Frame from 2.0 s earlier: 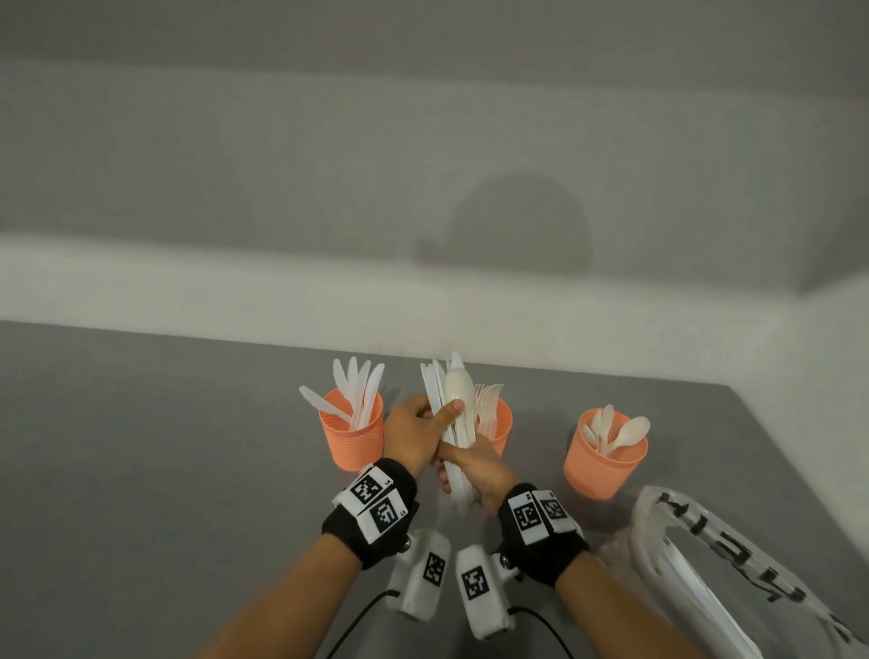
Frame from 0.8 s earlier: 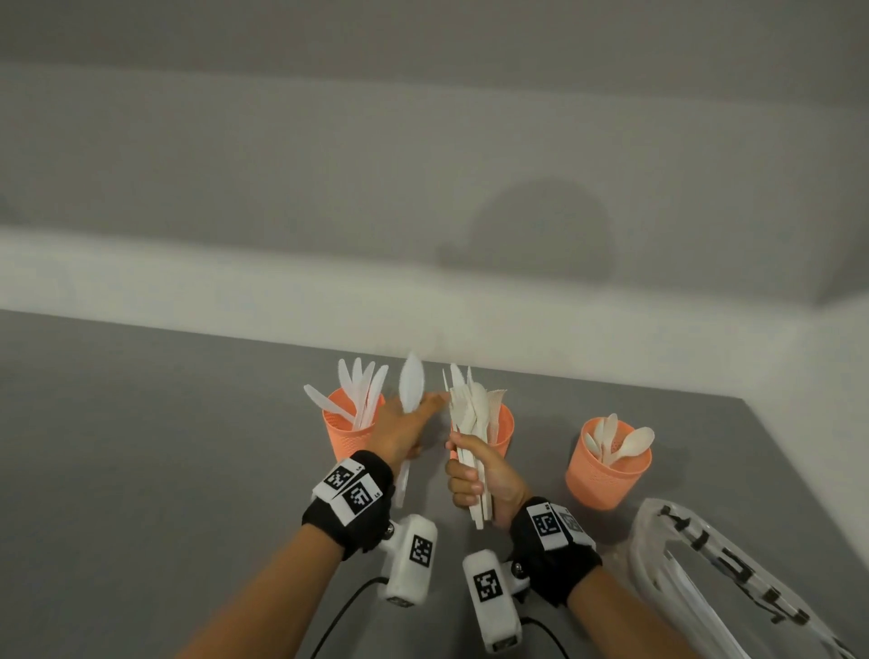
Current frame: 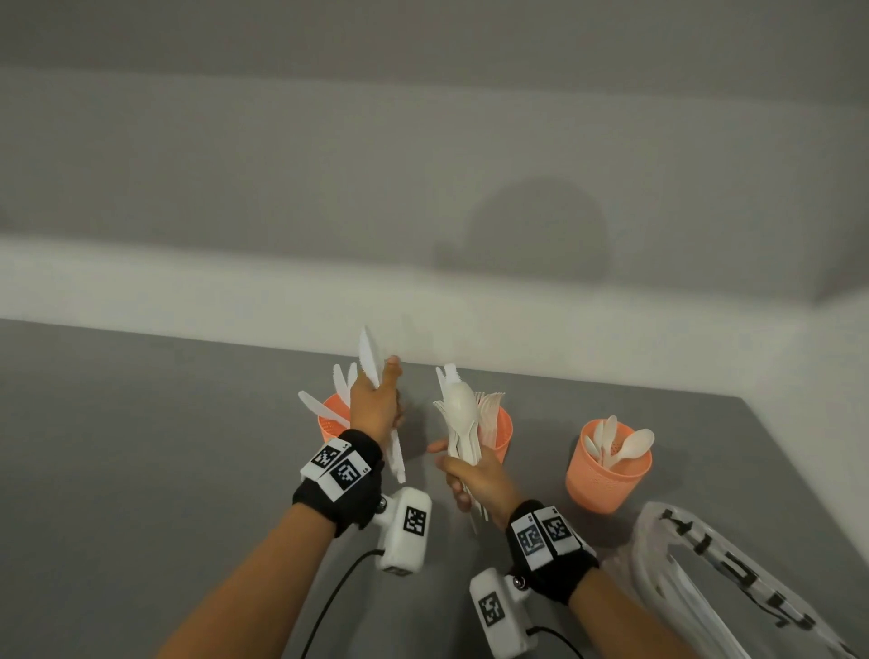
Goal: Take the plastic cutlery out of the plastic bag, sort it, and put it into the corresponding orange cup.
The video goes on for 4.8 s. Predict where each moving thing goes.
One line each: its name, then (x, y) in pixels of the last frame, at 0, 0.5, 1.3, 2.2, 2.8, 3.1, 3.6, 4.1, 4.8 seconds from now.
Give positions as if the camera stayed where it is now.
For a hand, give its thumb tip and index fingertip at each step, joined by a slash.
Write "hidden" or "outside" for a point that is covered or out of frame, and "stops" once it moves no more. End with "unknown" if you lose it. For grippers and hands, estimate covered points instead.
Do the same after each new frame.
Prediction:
bunch of white plastic cutlery: (464, 438) (457, 446) (474, 448) (470, 446) (467, 429) (460, 420) (448, 429) (441, 426) (480, 438)
bunch of white plastic knives: (380, 402) (397, 399) (369, 352) (402, 386) (316, 303) (340, 370) (344, 397) stops
left hand: (396, 356)/(398, 379) (417, 373)/(416, 390) (400, 327)/(395, 343) (431, 369)/(424, 386) (344, 273)/(334, 311) (363, 347)/(355, 370) (388, 343)/(383, 335) (466, 387)/(461, 406) (454, 407)/(454, 408)
right hand: (436, 458)/(429, 452) (435, 464)/(417, 449) (449, 462)/(429, 452) (444, 441)/(426, 443) (441, 426)/(440, 436) (438, 423)/(444, 443) (432, 428)/(440, 449) (423, 441)/(419, 438) (473, 414)/(450, 434)

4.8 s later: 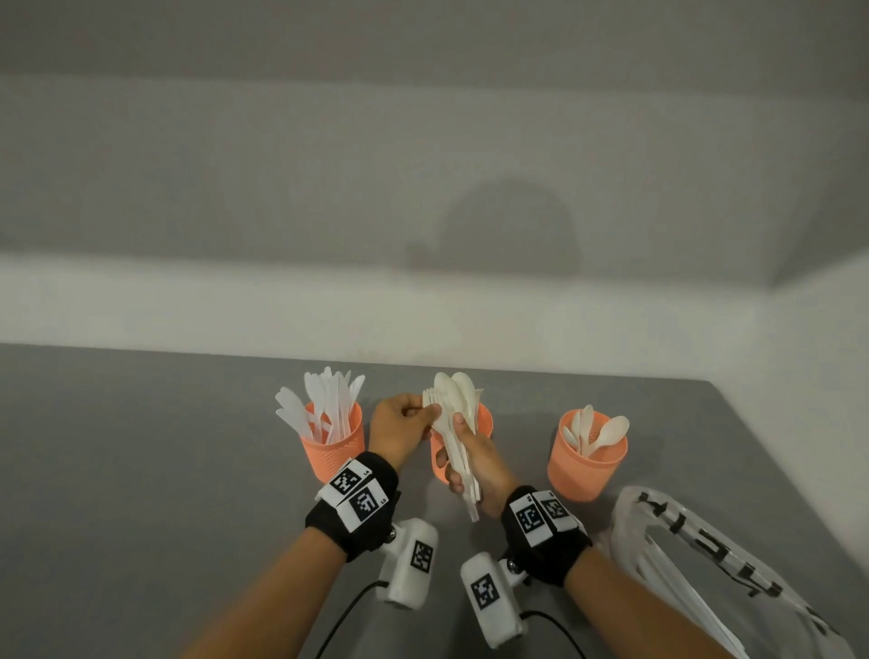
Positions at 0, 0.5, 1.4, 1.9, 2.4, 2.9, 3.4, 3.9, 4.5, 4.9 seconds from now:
bunch of white plastic cutlery: (458, 435) (479, 428) (466, 428) (533, 422) (632, 385) (585, 427) (609, 438) stops
bunch of white plastic forks: hidden (388, 413) (437, 407) (431, 426) (444, 365) (468, 416) (463, 416) stops
clear plastic bag with black lettering: (706, 582) (706, 582) (706, 582) (706, 582) (706, 582) (706, 582) (706, 582) (711, 630) stops
left hand: (434, 405)/(434, 407) (399, 365)/(399, 372) (469, 398)/(452, 384) (445, 390)/(455, 391) (444, 322)/(449, 327) (456, 393)/(461, 377) (491, 408)/(478, 378) (641, 487)/(636, 492) (618, 549)/(636, 508) (619, 549)/(632, 507)
right hand: (453, 411)/(431, 433) (468, 403)/(463, 433) (458, 415)/(452, 437) (533, 398)/(518, 412) (627, 374)/(616, 373) (598, 423)/(594, 398) (580, 398)/(587, 378) (685, 520)/(679, 542) (659, 616)/(658, 534) (661, 607)/(663, 552)

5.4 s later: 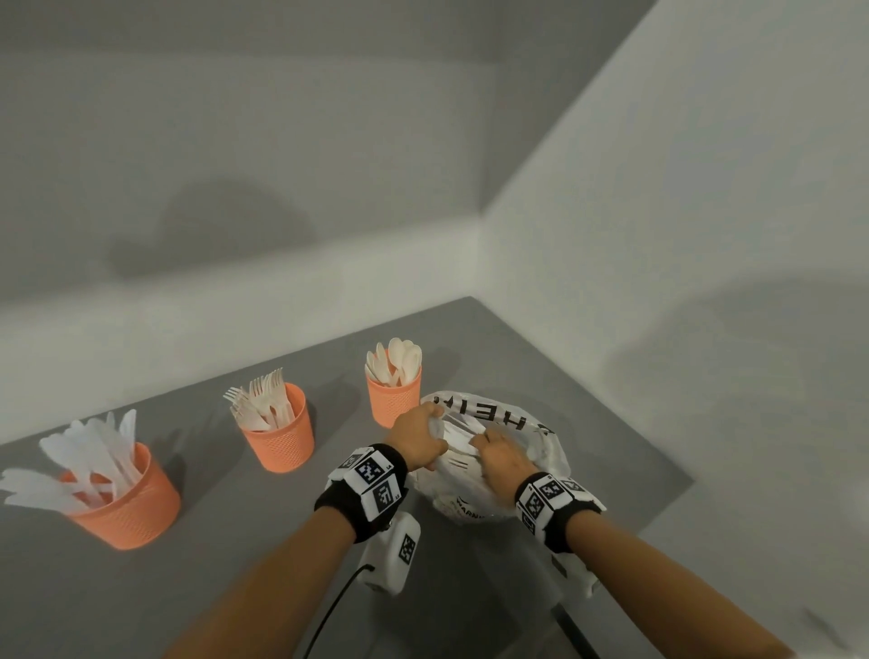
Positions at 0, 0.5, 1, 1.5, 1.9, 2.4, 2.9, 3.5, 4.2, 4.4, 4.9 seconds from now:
clear plastic bag with black lettering: (485, 462) (483, 468) (486, 473) (489, 476) (488, 475) (487, 474) (499, 472) (479, 417) stops
bunch of white plastic cutlery: (462, 438) (463, 446) (464, 452) (474, 456) (478, 451) (470, 455) (495, 437) (472, 358) (273, 409) (253, 425) (250, 408)
left hand: (439, 440)/(441, 407) (438, 441)/(440, 407) (435, 446)/(440, 415) (434, 444)/(441, 417) (440, 440)/(445, 416) (442, 438)/(447, 414) (458, 428)/(460, 403) (418, 372)/(443, 394) (274, 420)/(308, 446) (296, 444)/(281, 460) (281, 449)/(277, 454)
right hand: (480, 468)/(469, 437) (485, 470)/(471, 449) (476, 477)/(469, 452) (496, 485)/(494, 473) (486, 480)/(492, 458) (479, 470)/(478, 463) (487, 466)/(487, 448) (451, 355)/(455, 355) (244, 412)/(250, 382) (213, 431)/(220, 411) (221, 425)/(229, 432)

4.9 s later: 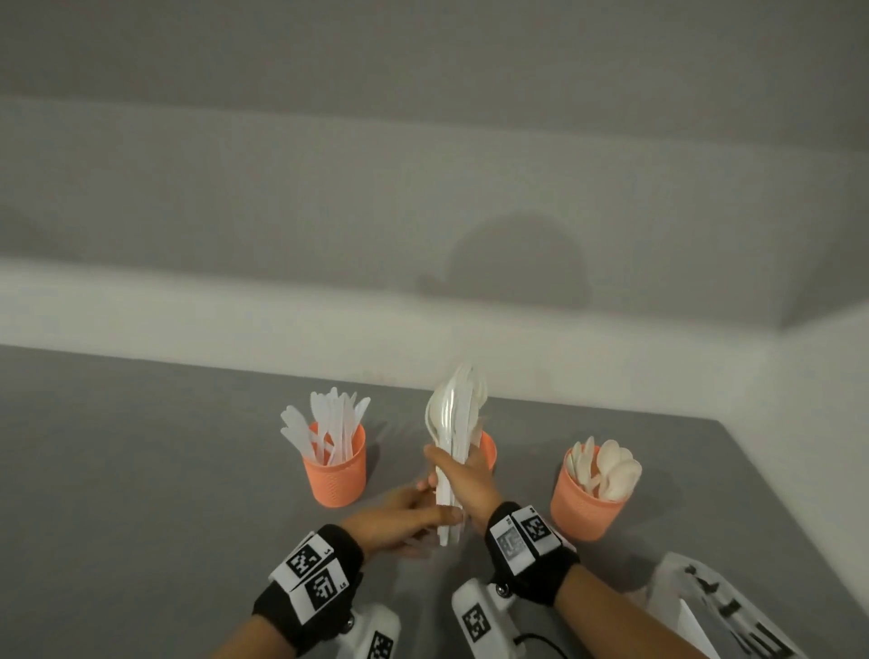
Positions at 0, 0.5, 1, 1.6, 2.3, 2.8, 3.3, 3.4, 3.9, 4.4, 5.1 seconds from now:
bunch of white plastic cutlery: (454, 448) (451, 458) (455, 454) (466, 472) (462, 462) (457, 463) (428, 480) (428, 479) (443, 464) (454, 464) (457, 463)
bunch of white plastic knives: hidden hidden hidden (392, 427) (425, 444) (382, 411) (392, 458) (393, 457) (389, 432) (391, 439) (405, 431)
left hand: (466, 508)/(458, 506) (435, 445)/(425, 447) (445, 460)/(439, 473) (399, 408)/(402, 415) (447, 444)/(443, 462) (387, 395)/(392, 405) (436, 437)/(449, 457) (439, 446)/(438, 461) (427, 397)/(415, 417) (437, 431)/(423, 434) (417, 428)/(428, 440)
right hand: (424, 450)/(429, 460) (421, 463)/(419, 459) (426, 477)/(425, 461) (441, 469)/(441, 447) (424, 469)/(431, 442) (423, 449)/(428, 460) (398, 487)/(402, 502) (400, 493)/(420, 505) (420, 452)/(411, 464) (422, 458)/(419, 462) (429, 459)/(425, 456)

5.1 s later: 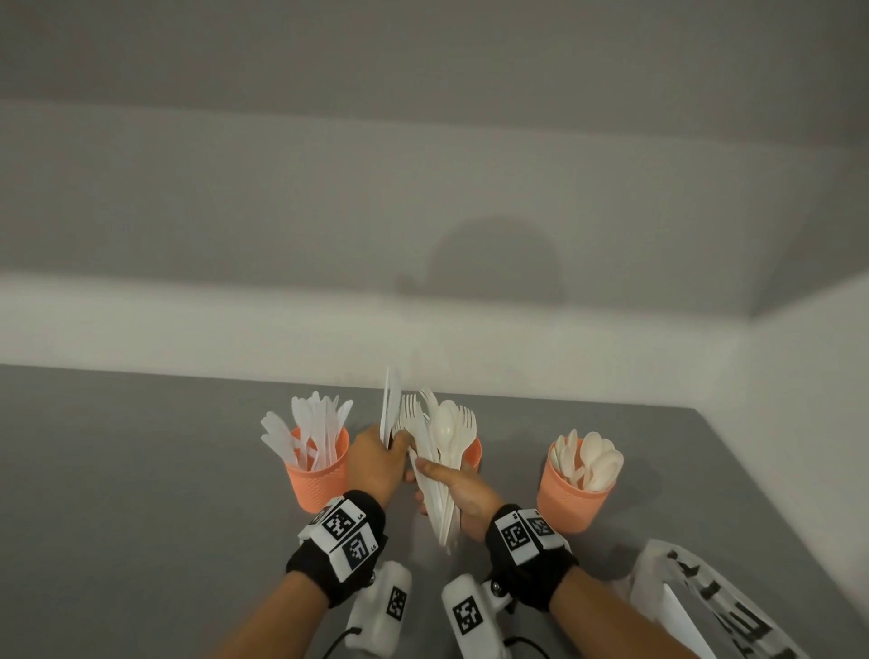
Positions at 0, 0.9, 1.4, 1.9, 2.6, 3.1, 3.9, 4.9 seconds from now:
bunch of white plastic cutlery: (443, 462) (448, 457) (453, 457) (446, 449) (448, 454) (468, 458) (480, 461) (456, 433)
bunch of white plastic knives: (388, 432) (403, 440) (340, 439) (305, 397) (315, 429) stops
left hand: (401, 429)/(413, 441) (402, 418)/(401, 422) (346, 397)/(356, 418) (325, 362)/(324, 392) (386, 387)/(389, 392) (376, 394)/(395, 390) (407, 407)/(411, 420) (442, 408)/(430, 422)
right hand: (414, 460)/(410, 457) (420, 447)/(429, 434) (438, 472)/(425, 458) (421, 428)/(417, 441) (420, 436)/(420, 445) (442, 440)/(432, 442) (451, 446)/(441, 447) (449, 445)/(451, 441)

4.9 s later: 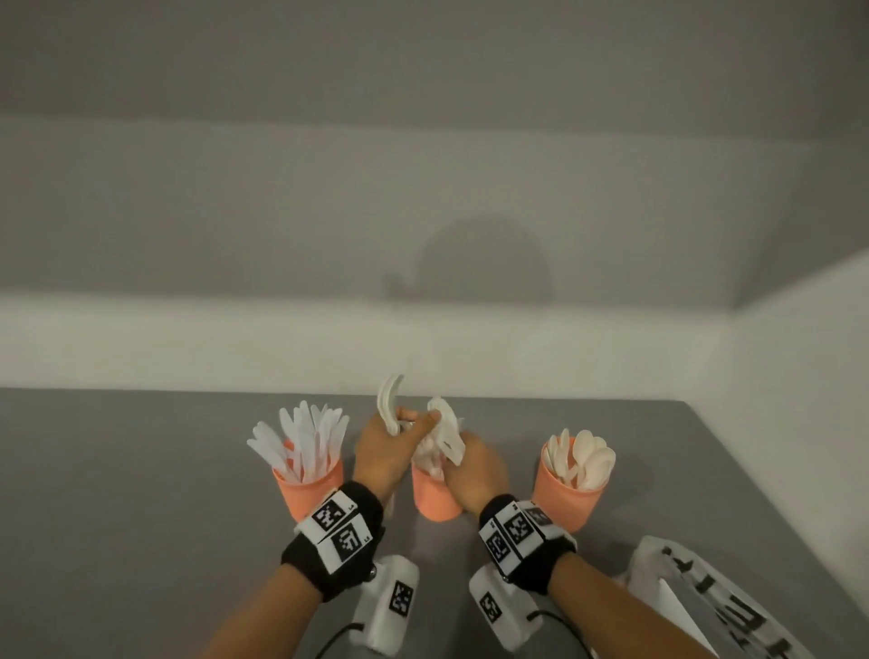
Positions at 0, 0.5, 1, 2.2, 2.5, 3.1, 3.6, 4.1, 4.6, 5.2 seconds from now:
clear plastic bag with black lettering: (699, 606) (699, 606) (699, 606) (699, 606) (699, 606) (699, 606) (699, 606) (699, 606) outside outside
bunch of white plastic cutlery: (448, 438) (444, 437) (438, 430) (595, 420) (594, 431) (563, 451) stops
bunch of white plastic forks: (390, 432) (393, 437) (406, 449) (451, 398) (451, 406) (450, 437) (429, 442) stops
left hand: (432, 413)/(421, 428) (405, 420)/(414, 434) (432, 431)/(433, 445) (458, 354)/(467, 390) (457, 369)/(463, 404) (478, 423)/(481, 421) (479, 436)/(459, 440) (481, 418)/(444, 383) (682, 590)/(667, 587) (617, 585)/(631, 559)
right hand: (441, 450)/(443, 445) (413, 459)/(436, 436) (437, 432)/(428, 440) (591, 419)/(593, 387) (594, 435)/(593, 406) (563, 448)/(552, 445) (570, 434)/(575, 429) (584, 414)/(595, 398) (694, 604)/(688, 628) outside/(649, 576)

